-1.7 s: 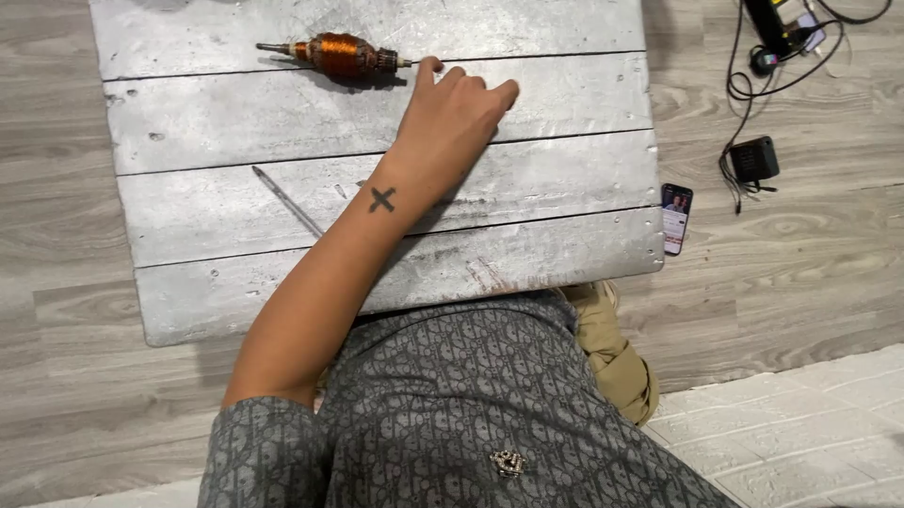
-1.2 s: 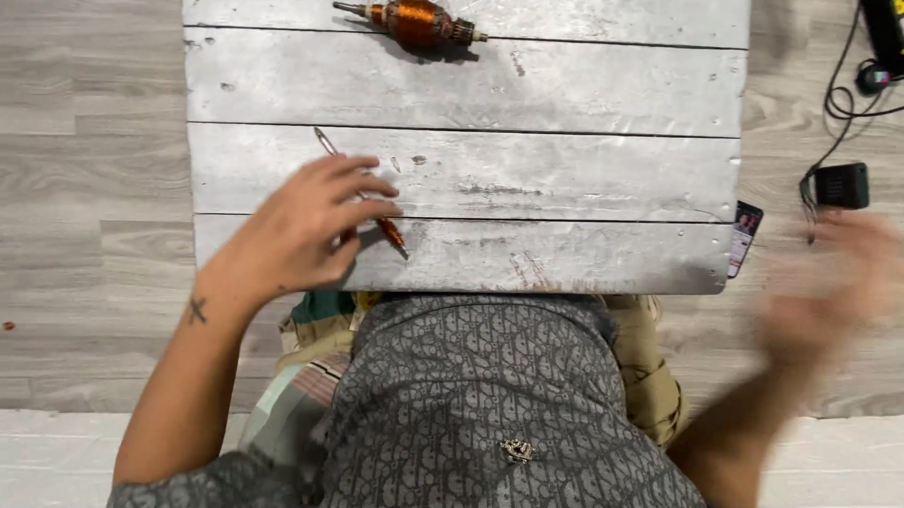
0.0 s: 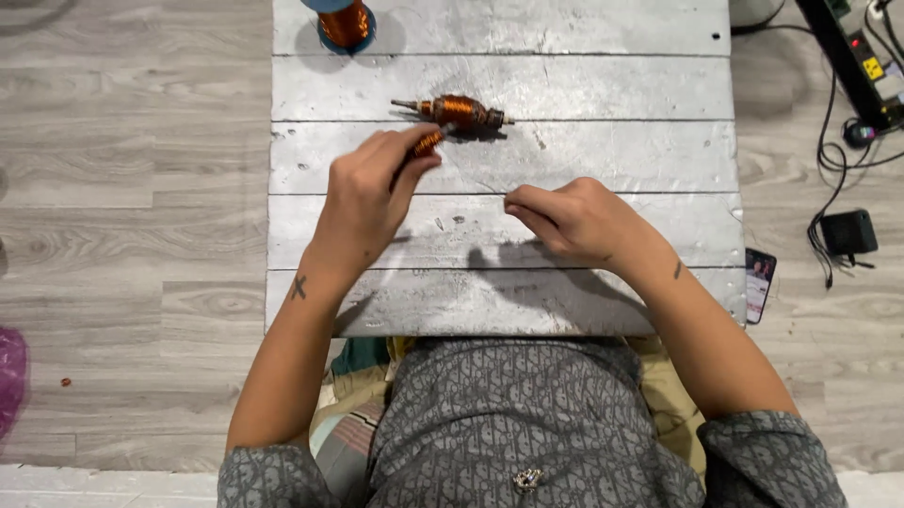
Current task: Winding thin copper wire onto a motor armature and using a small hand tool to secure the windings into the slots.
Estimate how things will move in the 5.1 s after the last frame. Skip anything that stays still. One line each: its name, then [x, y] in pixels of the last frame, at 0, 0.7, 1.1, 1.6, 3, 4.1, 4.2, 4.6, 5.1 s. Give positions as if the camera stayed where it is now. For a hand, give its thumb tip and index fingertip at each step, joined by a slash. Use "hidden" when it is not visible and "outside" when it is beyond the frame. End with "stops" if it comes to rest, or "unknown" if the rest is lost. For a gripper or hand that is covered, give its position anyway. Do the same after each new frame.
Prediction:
pen-like tool wrapped with copper wire: [425, 143] [426, 60] [462, 114] hidden [504, 190] [498, 171] [487, 149] [495, 120] [491, 125]
left hand: [443, 162]/[440, 133] [432, 68]/[432, 71] [476, 118]/[467, 120] [479, 148]/[468, 161] [501, 193]/[487, 209] [485, 177]/[467, 182] [477, 158]/[463, 163] [481, 129]/[473, 132] [480, 133]/[460, 149]
right hand: [514, 204]/[518, 215] [544, 207]/[533, 202] [525, 170]/[535, 198] [529, 202]/[512, 196] [516, 121]/[522, 118] [514, 149]/[519, 144] [511, 156]/[514, 150] [516, 139]/[517, 138] [514, 153]/[517, 149]

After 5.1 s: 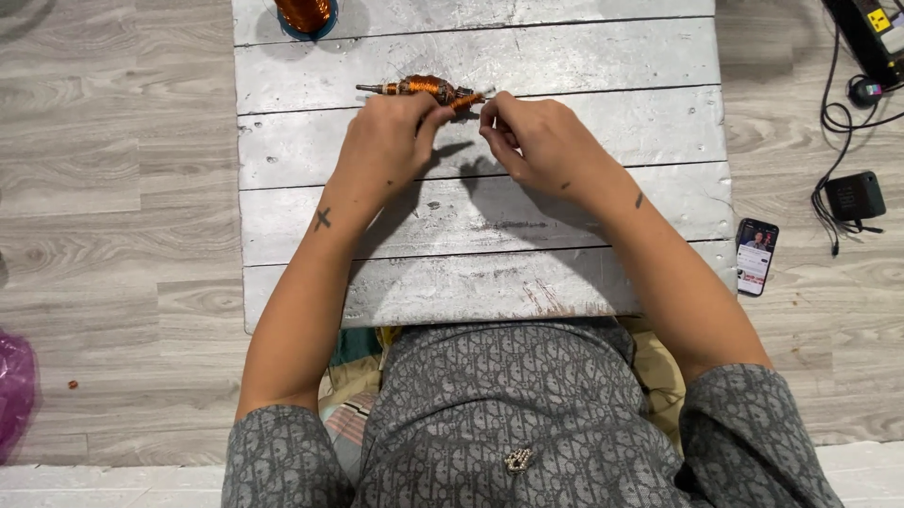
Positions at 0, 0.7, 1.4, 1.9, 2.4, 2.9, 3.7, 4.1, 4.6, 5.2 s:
pen-like tool wrapped with copper wire: [460, 103] [456, 105] [482, 162] [461, 108] [458, 102] [480, 187] [461, 149] [471, 131] [447, 82] [436, 77]
left hand: [450, 113]/[431, 131] [441, 117]/[434, 135] [470, 160]/[450, 186] [453, 117]/[450, 152] [442, 114]/[442, 148] [470, 183]/[454, 213] [460, 149]/[448, 179] [458, 141]/[455, 166] [436, 95]/[428, 133] [428, 92]/[425, 127]
right hand: [486, 131]/[489, 127] [476, 130]/[475, 125] [493, 112]/[507, 115] [480, 118]/[472, 127] [479, 137]/[479, 134] [495, 120]/[492, 124] [480, 135]/[485, 134] [484, 136]/[472, 139] [468, 140]/[463, 140] [466, 138]/[460, 129]

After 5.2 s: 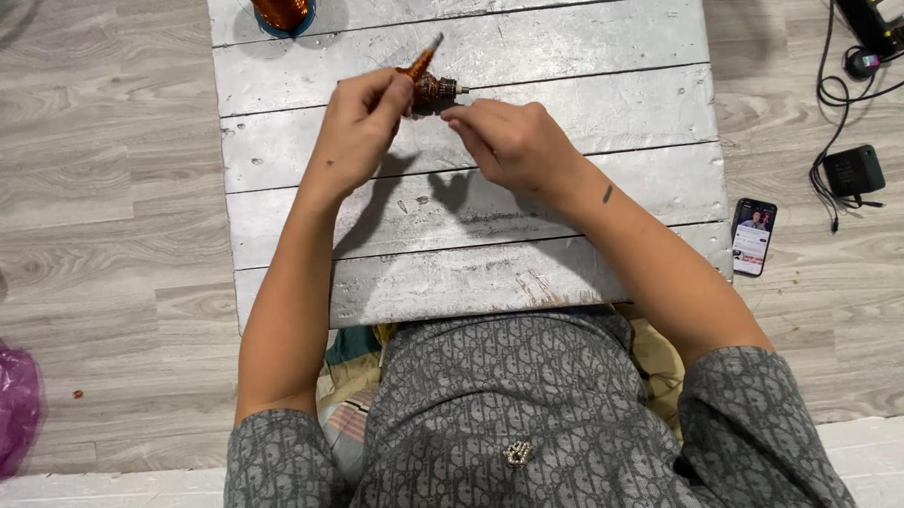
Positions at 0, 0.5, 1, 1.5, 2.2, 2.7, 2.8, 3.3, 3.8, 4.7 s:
pen-like tool wrapped with copper wire: [418, 66] [442, 123] [469, 183] [433, 87] [453, 101] [450, 126] [455, 90] [483, 150] [445, 89] [455, 103]
left hand: [411, 82]/[410, 118] [443, 126]/[425, 158] [457, 189]/[451, 212] [424, 111]/[426, 131] [441, 115]/[447, 135] [450, 129]/[449, 151] [439, 110]/[443, 131] [460, 154]/[451, 180] [424, 102]/[423, 133] [443, 107]/[419, 145]
right hand: [452, 128]/[446, 119] [464, 125]/[471, 122] [466, 120]/[459, 118] [468, 139]/[476, 138] [466, 120]/[470, 119] [465, 126]/[469, 120] [462, 133]/[463, 128] [471, 100]/[476, 104] [465, 137]/[465, 132] [461, 128]/[465, 123]

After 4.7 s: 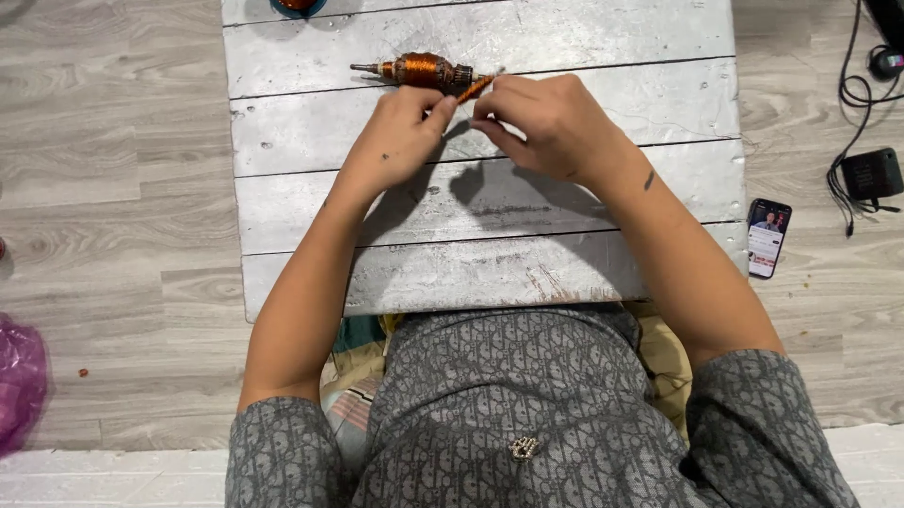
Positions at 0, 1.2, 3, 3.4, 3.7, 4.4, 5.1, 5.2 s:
pen-like tool wrapped with copper wire: [469, 92] [472, 120] hidden [493, 73] [504, 106] [489, 80] [470, 65] [472, 80]
left hand: [457, 96]/[431, 135] [461, 130]/[432, 159] outside/[428, 1] [476, 89]/[459, 111] [494, 107]/[478, 139] [473, 100]/[472, 120] [457, 86]/[459, 109] [458, 98]/[457, 127]

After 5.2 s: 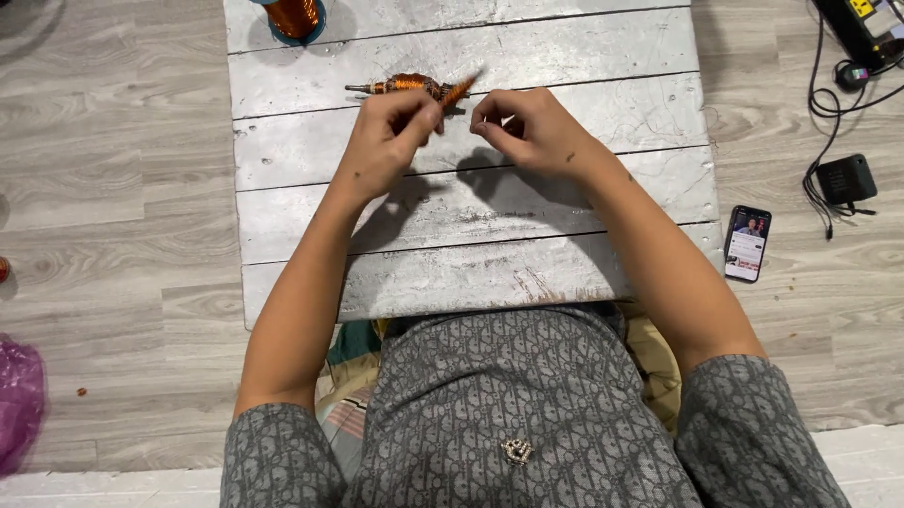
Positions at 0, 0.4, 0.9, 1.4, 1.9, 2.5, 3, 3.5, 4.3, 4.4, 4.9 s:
pen-like tool wrapped with copper wire: [452, 96] [463, 107] [475, 147] [451, 147] [455, 150] [451, 100] [456, 155] [439, 81] [452, 110] [452, 110] [436, 101]
left hand: [440, 112]/[441, 139] [452, 118]/[448, 143] [465, 147]/[458, 171] [457, 145]/[434, 179] [451, 151]/[438, 180] [441, 112]/[434, 142] [442, 152]/[418, 179] [434, 92]/[445, 90] [449, 114]/[456, 114] [447, 112]/[455, 115] [450, 101]/[453, 112]
right hand: [474, 128]/[474, 134] [472, 142]/[477, 144] [477, 123]/[479, 120] [467, 137]/[466, 135] [473, 141]/[472, 138] [477, 141]/[476, 137] [471, 132]/[475, 129] [486, 110]/[487, 110] [484, 122]/[484, 122] [482, 122]/[482, 123] [599, 39]/[570, 18]

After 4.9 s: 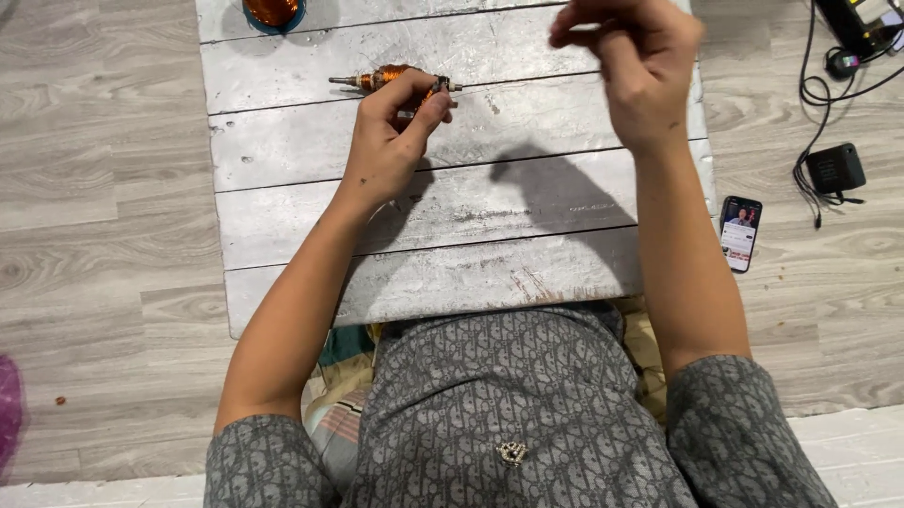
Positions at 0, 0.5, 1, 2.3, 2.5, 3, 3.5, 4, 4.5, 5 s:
pen-like tool wrapped with copper wire: [431, 95] [427, 95] [404, 105] outside [301, 104] [333, 148] [316, 181] [308, 203] [413, 216] [432, 197]
left hand: [446, 95]/[449, 107] [442, 93]/[444, 106] [418, 51]/[424, 71] outside [313, 104]/[319, 118] [348, 147]/[361, 158] [335, 178]/[348, 187] [329, 198]/[341, 201] [438, 221]/[427, 207] [451, 207]/[455, 192]
right hand: [604, 29]/[573, 7] [600, 46]/[595, 25] [636, 44]/outside unknown

